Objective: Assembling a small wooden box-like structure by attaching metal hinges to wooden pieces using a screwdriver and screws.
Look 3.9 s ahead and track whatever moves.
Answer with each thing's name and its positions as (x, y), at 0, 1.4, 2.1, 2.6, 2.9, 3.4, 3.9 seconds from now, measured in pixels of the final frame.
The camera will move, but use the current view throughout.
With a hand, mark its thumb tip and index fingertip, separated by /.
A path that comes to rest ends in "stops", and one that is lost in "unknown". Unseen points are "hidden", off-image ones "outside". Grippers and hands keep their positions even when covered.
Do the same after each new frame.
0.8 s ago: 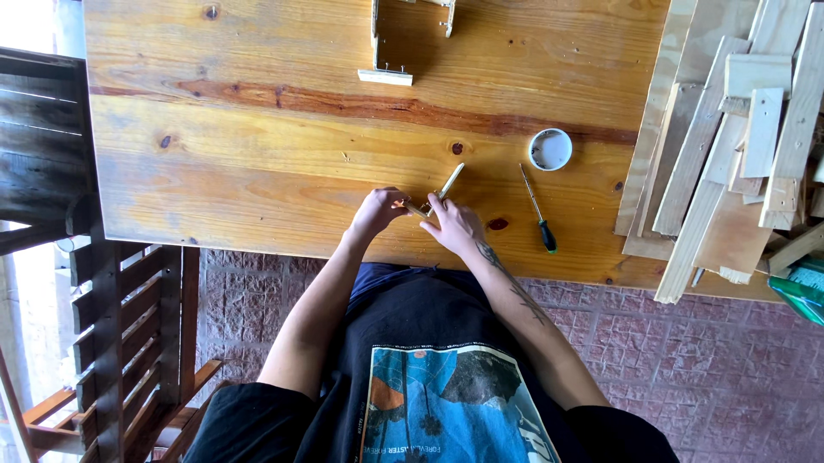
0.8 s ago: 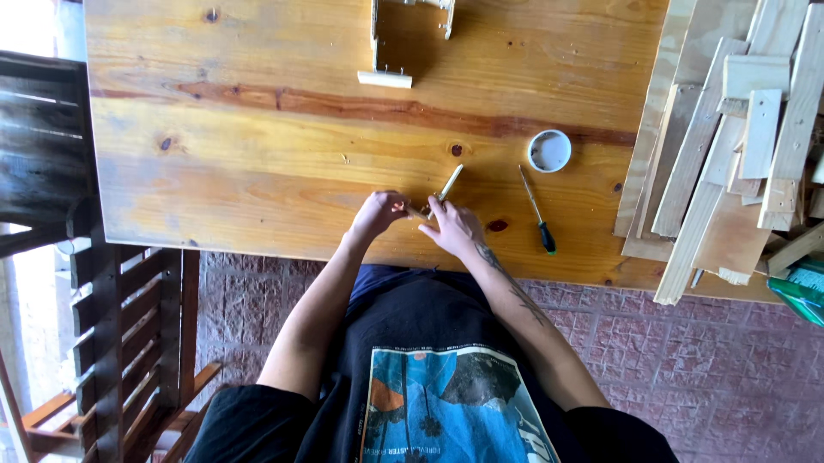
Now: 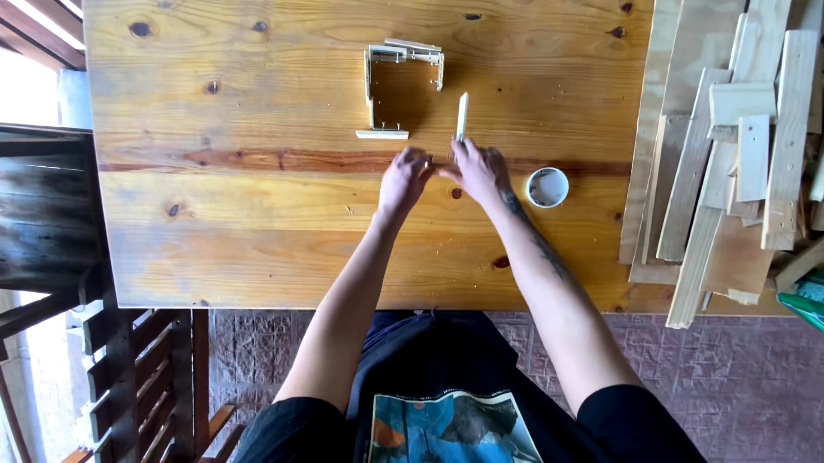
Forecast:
L-shaped hinged wooden piece: (461, 134) (442, 109) (440, 107) (435, 120) (432, 123) (439, 104) (439, 104)
partly assembled wooden box frame: (386, 54) (383, 48) (411, 43) (410, 45) stops
left hand: (434, 170)/(428, 162) (407, 142)/(402, 127) (402, 71)/(405, 8) (398, 59)/(410, 34) (401, 68)/(408, 37) (388, 76)/(388, 26) (386, 73)/(398, 39)
right hand: (435, 173)/(453, 141) (429, 138)/(430, 113) (428, 85)/(460, 61) (437, 78)/(450, 75) (435, 82)/(446, 70) (462, 146)/(481, 128) (448, 144)/(468, 123)

